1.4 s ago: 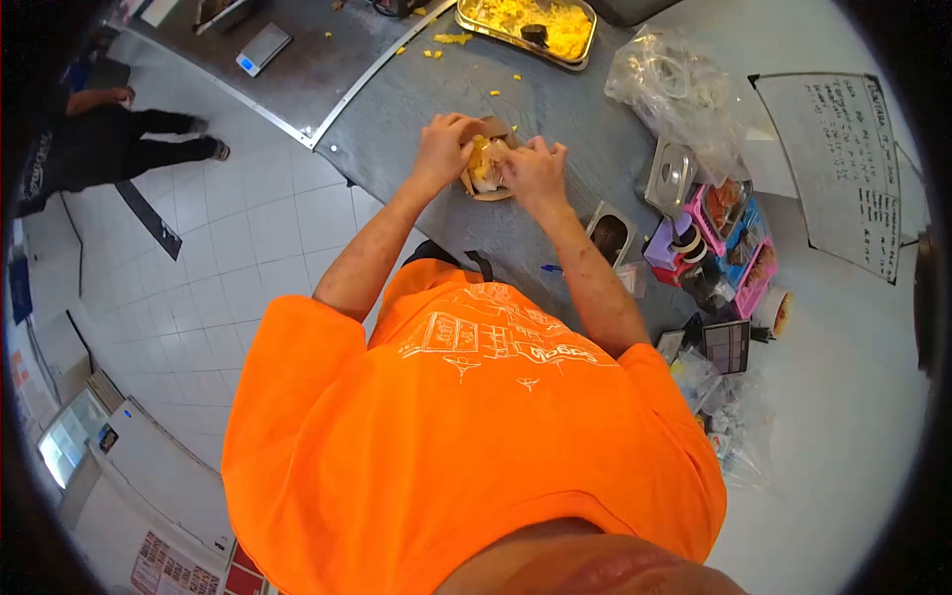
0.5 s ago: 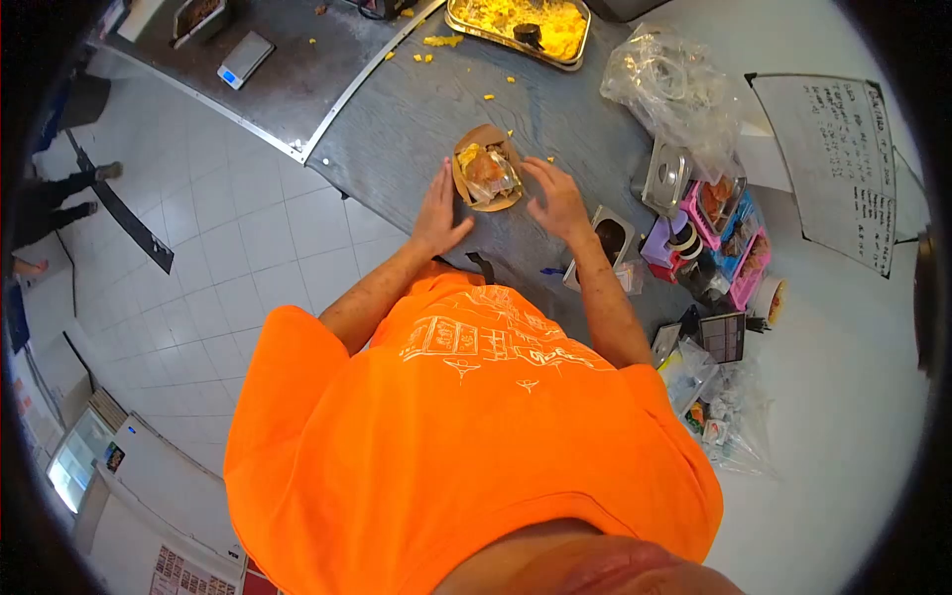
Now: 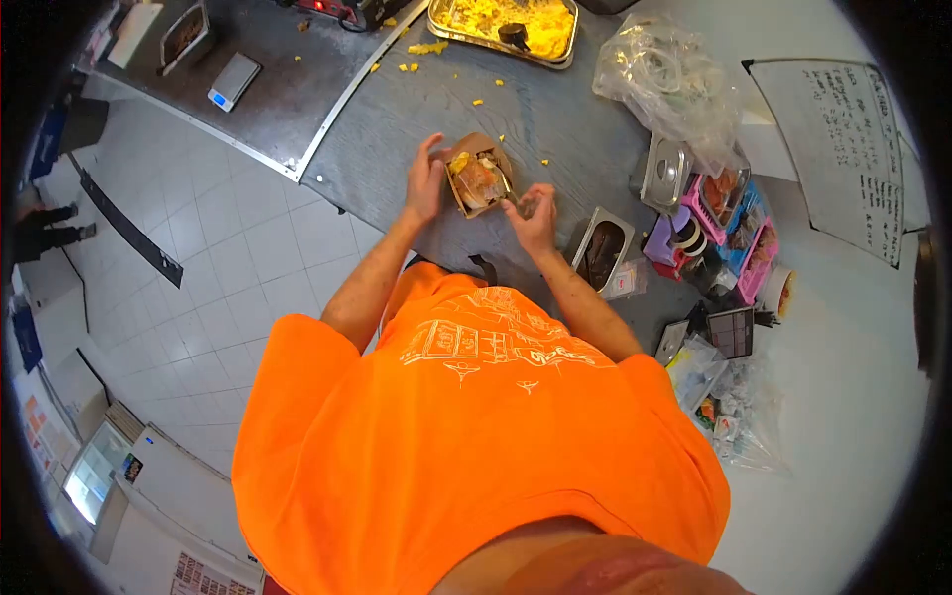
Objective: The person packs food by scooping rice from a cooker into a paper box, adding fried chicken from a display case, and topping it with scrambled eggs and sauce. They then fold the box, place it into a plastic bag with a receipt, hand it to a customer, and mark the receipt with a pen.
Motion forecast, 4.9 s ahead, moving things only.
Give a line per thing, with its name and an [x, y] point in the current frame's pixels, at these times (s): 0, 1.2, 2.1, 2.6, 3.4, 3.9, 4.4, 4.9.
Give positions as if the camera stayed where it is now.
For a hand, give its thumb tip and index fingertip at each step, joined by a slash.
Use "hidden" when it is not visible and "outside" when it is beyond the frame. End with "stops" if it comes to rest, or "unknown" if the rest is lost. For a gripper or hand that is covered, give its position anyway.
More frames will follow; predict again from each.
brown paper food box: [478, 176] [479, 195] [478, 193] [480, 203] [471, 199] [466, 195] [464, 198] [473, 206]
left hand: [448, 162]/[441, 138] [450, 226]/[469, 201] [465, 198]/[482, 175] [475, 202]/[465, 187] [470, 204]/[465, 199] [472, 206]/[465, 201] [472, 213]/[469, 203] [471, 214]/[465, 207]
right hand: [506, 205]/[522, 188] [500, 218]/[501, 206] [494, 205]/[507, 165] [493, 225]/[495, 209] [482, 202]/[487, 198] [486, 196]/[489, 187] [475, 187]/[487, 182] [472, 192]/[480, 191]

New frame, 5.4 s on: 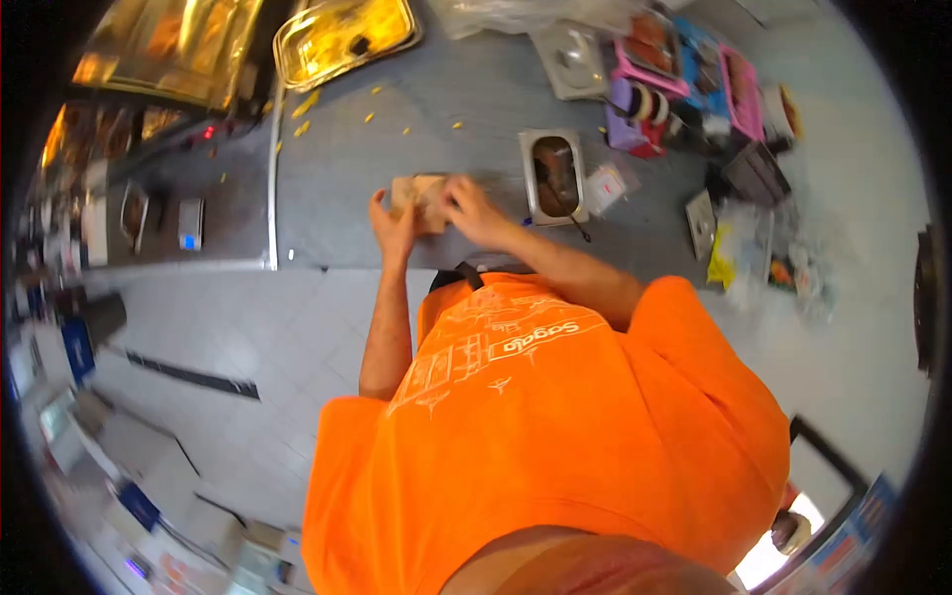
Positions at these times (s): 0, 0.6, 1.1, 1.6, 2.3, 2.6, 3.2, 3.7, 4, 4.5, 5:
brown paper food box: [421, 204] [478, 212] [471, 167] stops
steel pan of dark sauce: [553, 176] [518, 105] [500, 57] stops
blue pen: [529, 220] [529, 220] hidden hidden hidden hidden hidden hidden hidden hidden [458, 221]
left hand: [408, 203]/[386, 193] [471, 236]/[495, 183] [244, 174]/[213, 161] unknown
right hand: [445, 206]/[448, 199] [531, 150]/[528, 142] [460, 178]/[477, 145] [390, 157]/[417, 127] [429, 172]/[455, 153] [430, 182]/[456, 167] [420, 190]/[445, 182] [398, 169]/[422, 163] [384, 161]/[408, 156] [368, 162]/[391, 162] [420, 201]/[436, 214]

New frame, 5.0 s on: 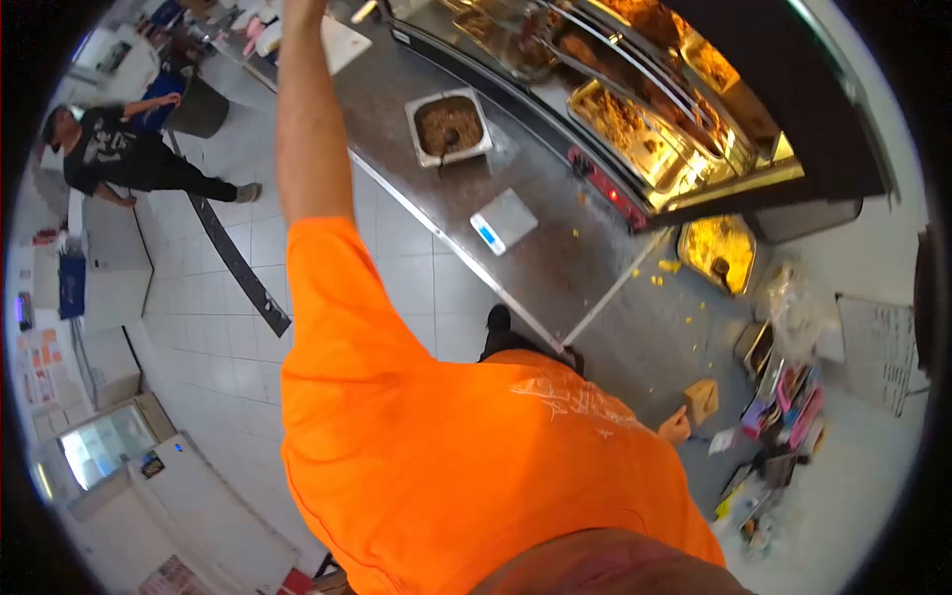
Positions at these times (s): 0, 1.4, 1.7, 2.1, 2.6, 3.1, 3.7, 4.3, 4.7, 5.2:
brown paper food box: [701, 400] [701, 400] [701, 400] [701, 400] [701, 400] [701, 400] [698, 410] [723, 486] [729, 487] [730, 482]
blue pen: [696, 437] [695, 451] [697, 458] [701, 420] stops
white paper receipt: hidden [700, 423] [699, 425] [710, 434] [698, 400] [699, 400] [691, 408] [718, 485] [722, 484] [714, 484]
clear plastic bag: hidden hidden hidden hidden hidden hidden hidden [732, 526] [748, 509] [746, 538]
left hand: outside [694, 446]/[709, 431] [693, 447]/[709, 432] [709, 450]/[718, 438] [699, 408]/[713, 404] [697, 408]/[711, 405] [689, 416]/[714, 408] [713, 496]/[733, 483] [720, 501]/[738, 481] [719, 492]/[725, 482]
right hand: [683, 407]/[677, 416] [706, 440]/[702, 447] [707, 443]/[704, 451] [729, 442]/[729, 446] [758, 439]/[757, 436] [731, 408]/[725, 401] [722, 398]/[720, 399] [736, 527]/[734, 527] [754, 512]/[752, 511] [756, 539]/[756, 532]

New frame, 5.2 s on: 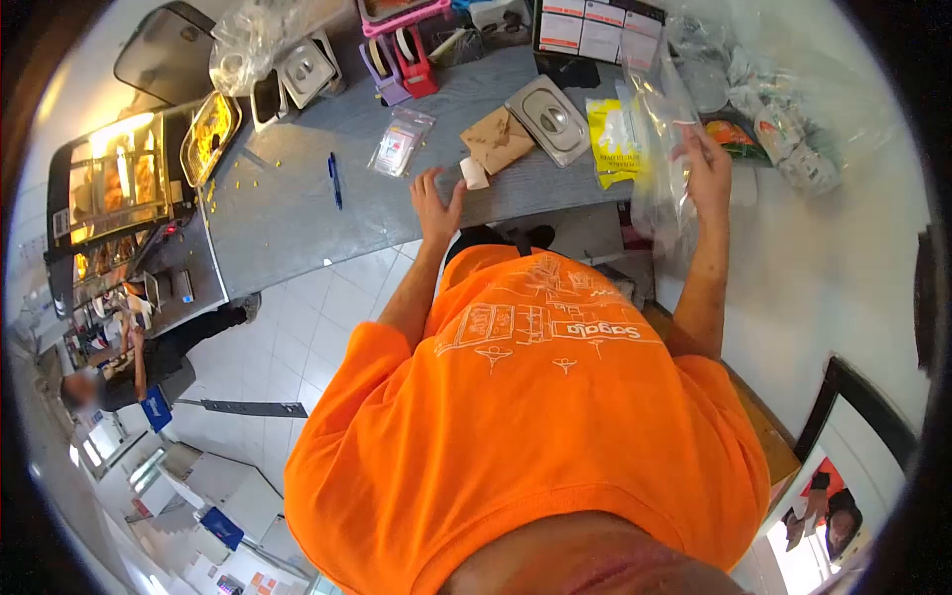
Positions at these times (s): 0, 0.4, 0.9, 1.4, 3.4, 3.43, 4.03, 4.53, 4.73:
clear plastic bag: [662, 156] [603, 166] [521, 185] [318, 337] [351, 260] [356, 269] [646, 367] [708, 234] [724, 226]
left hand: [462, 180]/[440, 165] [545, 133]/[539, 89] [513, 220]/[497, 189] [297, 327]/[301, 318] [314, 262]/[329, 252] [303, 264]/[323, 254] [553, 303]/[559, 293] [682, 219]/[680, 203] [682, 208]/[683, 196]
right hand: [688, 130]/[677, 123] [652, 136]/[619, 133] [561, 105]/[562, 78] [302, 323]/[304, 309] [330, 229]/[327, 225] [346, 230]/[344, 224] [617, 361]/[637, 354] [736, 244]/[728, 238] [736, 208]/[727, 210]

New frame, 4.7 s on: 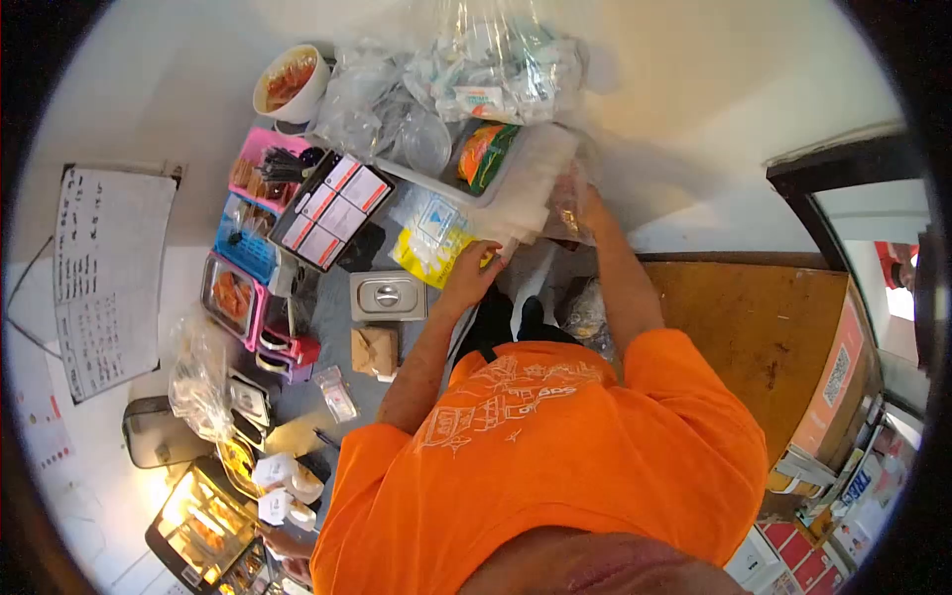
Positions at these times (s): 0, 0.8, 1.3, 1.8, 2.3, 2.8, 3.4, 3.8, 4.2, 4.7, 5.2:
clear plastic bag: hidden [571, 181] [656, 267] [658, 344] [474, 444] [445, 477] [417, 464] [377, 489] [373, 506] [352, 481] [356, 479]
left hand: [505, 262]/[499, 249] [556, 201]/[534, 158] [648, 225]/[648, 222] [586, 319]/[593, 305] [461, 458]/[441, 440] [434, 493]/[436, 494] [404, 489]/[406, 483] [385, 503]/[379, 498] [387, 531]/[396, 544] [365, 510]/[370, 501] [381, 471]/[368, 460]
right hand: [559, 177]/[557, 186] [590, 152]/[588, 156] [746, 200]/[716, 202] [810, 303]/[781, 304] [487, 428]/[490, 423] [417, 467]/[420, 462] [378, 449]/[378, 447] [374, 481]/[377, 460] [354, 469]/[361, 452] [352, 464]/[346, 461] [380, 492]/[369, 494]

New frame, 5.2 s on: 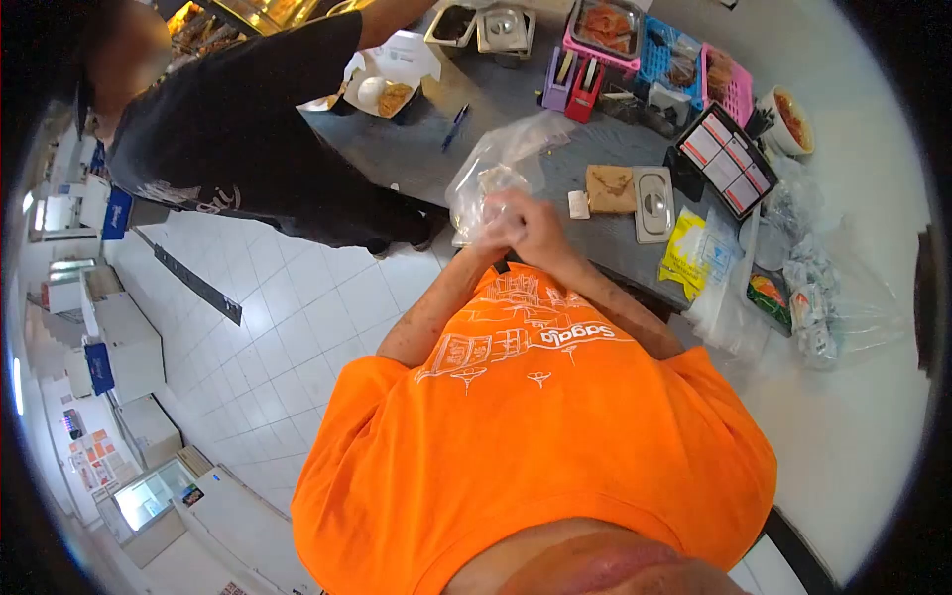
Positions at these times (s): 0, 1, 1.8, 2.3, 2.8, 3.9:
white paper receipt: [577, 204] [577, 204] [577, 204] [577, 204] hidden [610, 193]
clear plastic bag: [503, 176] [497, 179] [479, 233] [497, 183] [482, 184] [500, 196]
left hand: [513, 209]/[516, 190] [482, 193]/[467, 182] [427, 283]/[433, 290] [422, 177]/[433, 184] [410, 171]/[430, 175] [423, 185]/[439, 181]
right hand: [504, 214]/[494, 197] [516, 202]/[526, 136] [557, 238]/[552, 247] [575, 157]/[578, 145] [547, 184]/[542, 171] [617, 202]/[603, 173]

